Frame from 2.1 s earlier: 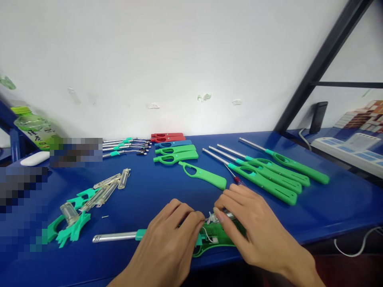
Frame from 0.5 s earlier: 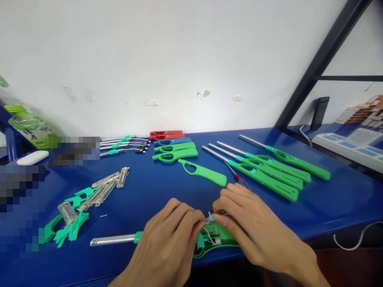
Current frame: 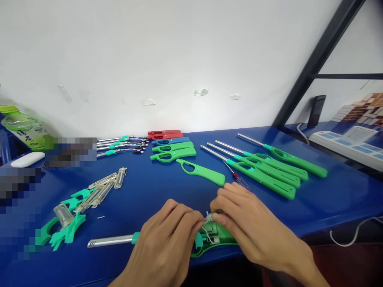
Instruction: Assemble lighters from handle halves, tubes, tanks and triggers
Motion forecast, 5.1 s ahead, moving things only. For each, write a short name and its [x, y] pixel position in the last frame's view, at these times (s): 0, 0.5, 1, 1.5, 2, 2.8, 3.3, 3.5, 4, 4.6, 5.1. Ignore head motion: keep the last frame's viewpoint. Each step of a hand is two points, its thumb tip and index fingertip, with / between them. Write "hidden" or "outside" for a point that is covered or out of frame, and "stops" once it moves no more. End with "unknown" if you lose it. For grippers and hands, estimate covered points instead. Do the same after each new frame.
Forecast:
green lighter body with metal tube: [202, 237] [202, 237] [203, 235] [204, 233] [205, 234] [205, 234] stops
clear fuel tank: [215, 215] [216, 216] [222, 216] [220, 223] [220, 225] [222, 225] [223, 225] [223, 224] [223, 224] stops
left hand: [196, 221]/[206, 226] [195, 221]/[206, 228] [192, 228]/[202, 214] [198, 240]/[204, 225] [199, 242]/[204, 226] [198, 242]/[204, 227] [199, 245]/[208, 229] [196, 244]/[208, 231] [195, 245]/[206, 231] [194, 243]/[206, 230] [198, 243]/[207, 229]
right hand: [214, 212]/[216, 223] [215, 213]/[215, 222] [220, 216]/[218, 220] [223, 219]/[218, 227] [222, 223]/[219, 228] [225, 223]/[217, 221] [222, 225]/[228, 228] [226, 220]/[226, 228] [231, 212]/[226, 214] [229, 211]/[223, 217] [210, 183]/[202, 170]

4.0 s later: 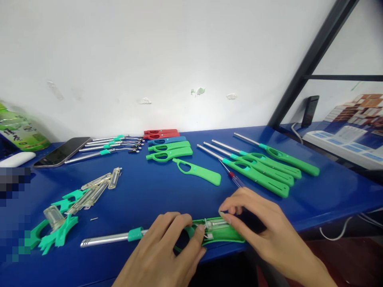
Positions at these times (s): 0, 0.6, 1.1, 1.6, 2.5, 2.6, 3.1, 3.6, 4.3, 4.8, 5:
green lighter body with metal tube: [202, 231] [203, 231] [202, 231] [191, 237] [186, 239] [186, 239] [187, 238] [192, 235] [192, 229] [193, 233] [192, 228]
green handle cover half: [198, 171] [198, 171] [197, 171] [199, 181] [198, 235] [198, 235] [199, 235] hidden hidden hidden hidden
left hand: [190, 245]/[202, 231] [189, 243]/[201, 230] [193, 243]/[202, 229] [150, 210]/[164, 197] [142, 230]/[165, 227] [140, 230]/[165, 229] [149, 229]/[163, 234] [129, 246]/[144, 222] [147, 234]/[164, 217] [141, 231]/[167, 216] [147, 225]/[168, 209]
right hand: [226, 211]/[221, 213] [224, 210]/[218, 217] [206, 183]/[198, 170] [229, 187]/[199, 175] [234, 232]/[205, 226] [231, 231]/[204, 225] [235, 232]/[201, 223] [230, 240]/[202, 220] [226, 234]/[204, 211] [228, 238]/[208, 214] [221, 236]/[204, 213]

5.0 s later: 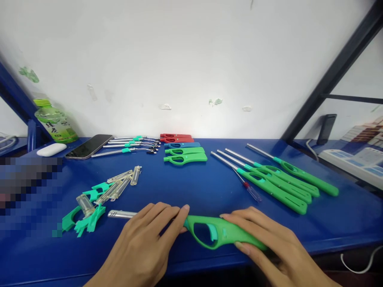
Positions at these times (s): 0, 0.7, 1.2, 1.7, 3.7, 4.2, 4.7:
green lighter body with metal tube: [211, 231] [216, 210] [211, 201] stops
small screw: [119, 211] [119, 211] [119, 211] [119, 211] [225, 204] [225, 206] [249, 224]
left hand: [172, 221]/[190, 209] [162, 215]/[186, 196] [117, 209]/[122, 213] [108, 204]/[117, 203] [230, 195]/[224, 210] [229, 199]/[223, 213] [242, 221]/[247, 229]
right hand: [240, 242]/[224, 217] [239, 223]/[231, 207] [231, 224]/[215, 204] [255, 195]/[255, 186] unknown

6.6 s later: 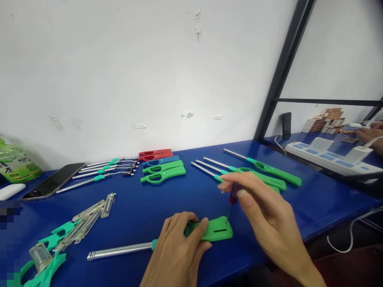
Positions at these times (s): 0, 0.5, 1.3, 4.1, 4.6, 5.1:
green lighter body with metal tube: [194, 231] [193, 231] [194, 231] hidden [246, 210] [229, 186]
right hand: [232, 193]/[220, 183] [234, 193]/[221, 184] [227, 202]/[223, 192] unknown

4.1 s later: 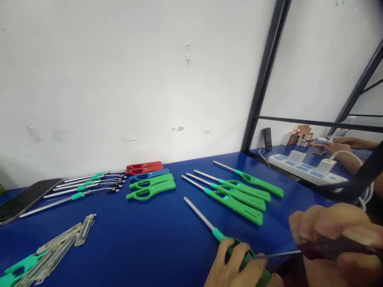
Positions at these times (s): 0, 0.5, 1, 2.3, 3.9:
green lighter body with metal tube: hidden [234, 227] [218, 201] [228, 212] [228, 212]
green handle base half: [152, 191] [152, 191] [153, 191] [171, 229] [157, 278]
green handle cover half: [153, 188] [153, 188] [155, 188] [166, 249] [138, 233]

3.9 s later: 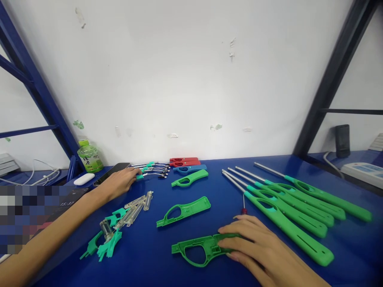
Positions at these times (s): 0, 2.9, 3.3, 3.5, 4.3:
green handle base half: [208, 247] [214, 260] [216, 257] stops
metal tube with teal collar and wires: [139, 177] [167, 263] [168, 256] stops
right hand: [230, 255]/[215, 242] [227, 260]/[219, 261] [231, 257]/[222, 258] stops

